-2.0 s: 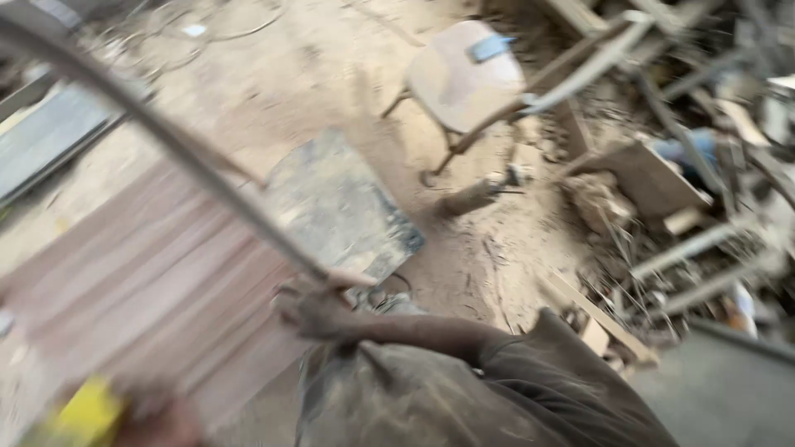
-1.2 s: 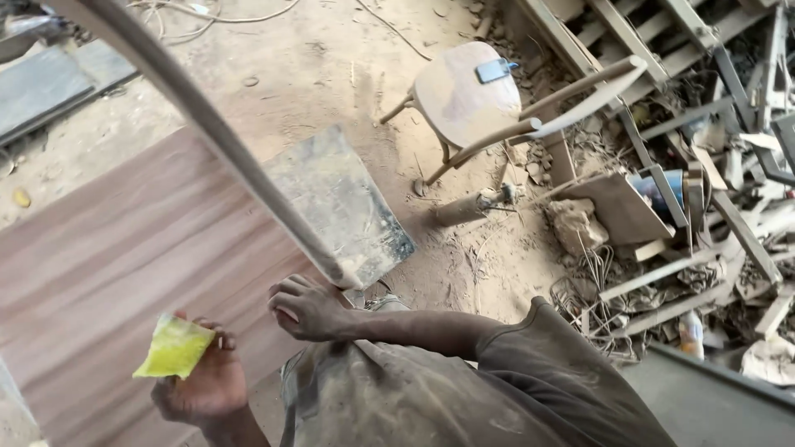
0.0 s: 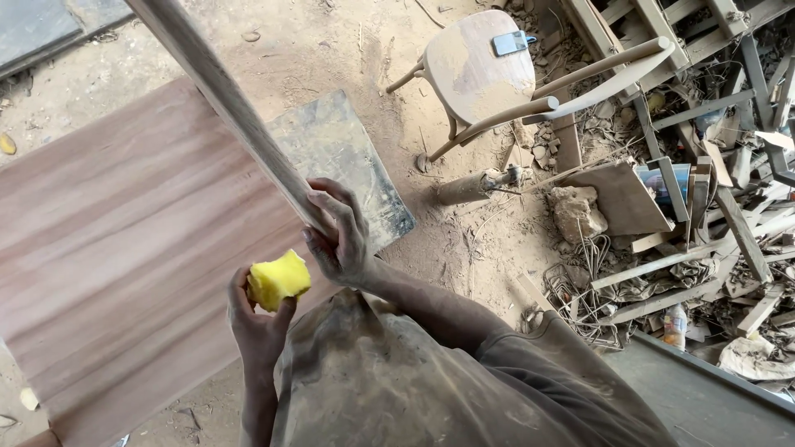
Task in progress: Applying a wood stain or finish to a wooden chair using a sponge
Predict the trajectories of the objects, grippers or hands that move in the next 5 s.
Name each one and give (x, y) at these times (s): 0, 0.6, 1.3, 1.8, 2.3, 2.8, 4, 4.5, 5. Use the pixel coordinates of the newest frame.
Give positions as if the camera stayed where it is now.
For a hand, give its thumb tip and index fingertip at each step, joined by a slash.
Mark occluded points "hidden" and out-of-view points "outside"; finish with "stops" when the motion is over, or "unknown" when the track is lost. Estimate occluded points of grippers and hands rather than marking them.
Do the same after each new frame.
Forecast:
yellow sponge: (278, 278) (341, 284) (174, 360) (336, 293) (203, 351) (298, 315) hidden outside (177, 304)
wooden armchair with square seat: (147, 255) (125, 261) (91, 268) (115, 286) (135, 260) (153, 247) (145, 284) (207, 176) (368, 233)
left hand: (293, 295)/(250, 266) (342, 301)/(328, 266) (200, 359)/(143, 358) (341, 296)/(316, 272) (230, 349)/(173, 350) (313, 330)/(277, 309) unknown
right hand: (307, 230)/(311, 190) (319, 231)/(323, 196) (299, 230)/(312, 195) (287, 239)/(289, 201) (335, 227)/(349, 194) (353, 235)/(380, 193) (330, 232)/(340, 239) (559, 176)/(559, 170) (418, 226)/(461, 163)

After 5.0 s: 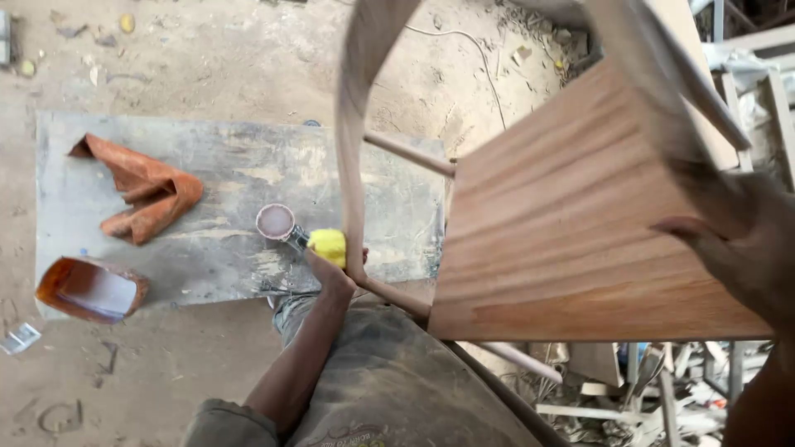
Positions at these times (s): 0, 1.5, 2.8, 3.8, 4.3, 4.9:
yellow sponge: (328, 246) (703, 3) outside (425, 26) (590, 167) (564, 181)
wooden armchair with square seat: (584, 223) (447, 187) (403, 153) (415, 180) (395, 145) (334, 116)
left hand: (313, 244)/(341, 236) outside/(642, 27) outside (373, 5)/(398, 21) (588, 219)/(546, 141) (565, 233)/(533, 151)
right hand: (660, 221)/(712, 186) (238, 131)/(261, 128) (405, 247)/(409, 209) (416, 280)/(419, 257) (436, 270)/(446, 261) (415, 147)/(397, 145)

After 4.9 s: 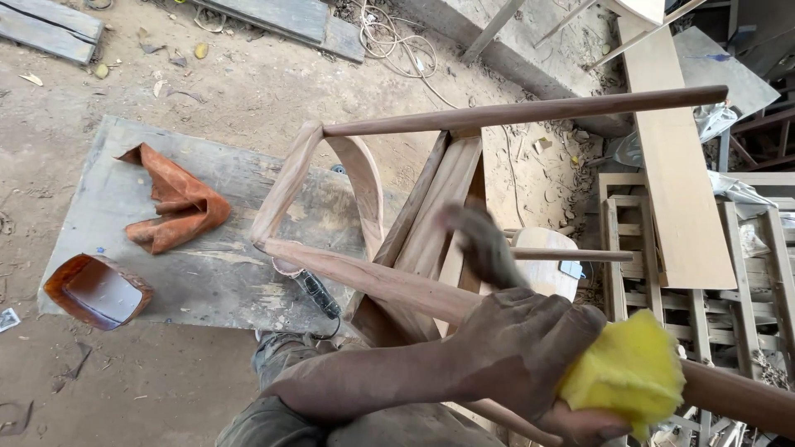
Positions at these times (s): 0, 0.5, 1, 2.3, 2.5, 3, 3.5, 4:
yellow sponge: (625, 372) (575, 320) (184, 187) (397, 296) (603, 306) (659, 208) (450, 193) (73, 239)
wooden armchair with square seat: (422, 230) (466, 218) (573, 283) (508, 320) (494, 285) (495, 265) (483, 324) (440, 316)
left hand: (620, 429)/(597, 325) (578, 377)/(569, 276) (162, 170)/(148, 177) outside/(388, 177) (680, 446)/(551, 242) (733, 290)/(609, 172) (461, 235)/(451, 148) (64, 229)/(71, 219)
right hand: (460, 234)/(441, 224) (484, 251)/(477, 230) (604, 399)/(589, 359) (624, 393)/(609, 385) (578, 341)/(567, 327) (560, 303)/(547, 311) (456, 369)/(471, 272) (497, 334)/(508, 312)

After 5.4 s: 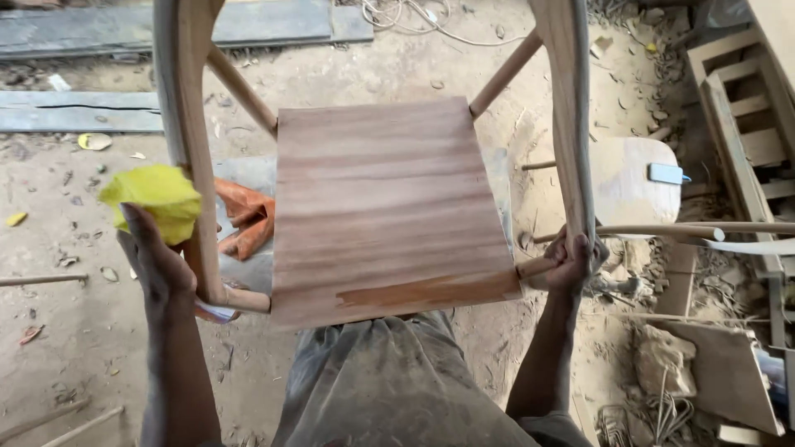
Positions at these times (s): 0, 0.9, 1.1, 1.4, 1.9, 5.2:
yellow sponge: (154, 201) (241, 268) (258, 263) (402, 264) (343, 289) (183, 307)
wooden armchair with square seat: (385, 209) (366, 182) (362, 187) (357, 187) (318, 189) (391, 207)
left hand: (123, 206)/(153, 193) (262, 268)/(214, 253) (280, 269)/(244, 256) (405, 285)/(396, 259) (359, 300)/(335, 283) (184, 307)/(176, 303)
right hand: (580, 235)/(558, 237) (567, 204)/(541, 208) (561, 200)/(538, 205) (558, 194)/(536, 198) (486, 184)/(470, 189) (572, 266)/(593, 244)

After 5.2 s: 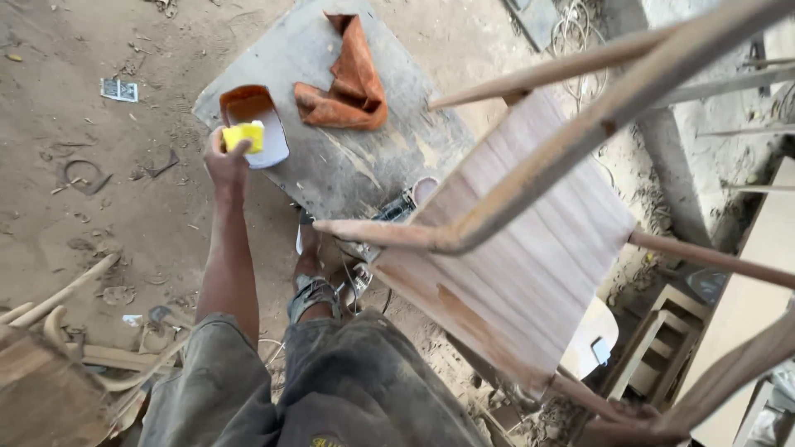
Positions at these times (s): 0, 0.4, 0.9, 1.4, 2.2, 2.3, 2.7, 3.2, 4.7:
yellow sponge: (244, 137) (266, 222) (475, 328) (376, 230) (359, 217) (390, 229) (509, 335) (509, 327) (398, 270)
wooden armchair with square seat: (515, 236) (491, 220) (514, 224) (529, 235) (533, 239) (533, 237) (529, 236) (528, 238) (554, 270)
left hand: (248, 139)/(237, 125) (250, 238)/(279, 188) (466, 343)/(472, 313) (377, 250)/(376, 218) (360, 228)/(352, 190) (395, 244)/(388, 209) (487, 342)/(499, 325) (484, 332)/(503, 315) (401, 280)/(393, 268)
right hand: (657, 427)/(696, 431) (675, 408)/(644, 379) (656, 386)/(623, 374) (652, 386)/(625, 375) (650, 375)/(628, 366) (647, 375)/(624, 366) (646, 375)/(625, 367) (647, 372)/(626, 366) (659, 385)/(634, 380)

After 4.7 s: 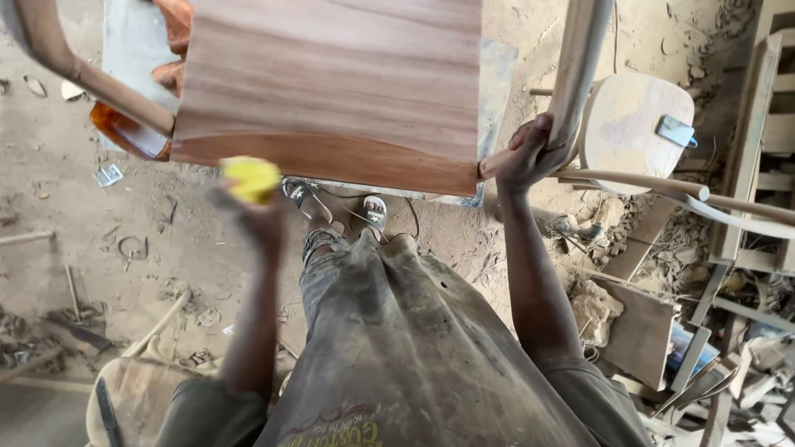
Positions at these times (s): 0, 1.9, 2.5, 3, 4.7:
yellow sponge: (251, 179) hidden outside hidden hidden
wooden armchair with square seat: (333, 75) (348, 57) (367, 50) (352, 47) (334, 62)
right hand: (547, 117)/(528, 132) (550, 136)/(541, 141) (561, 151)/(570, 141) (557, 136)/(562, 147) (526, 124)/(504, 148)

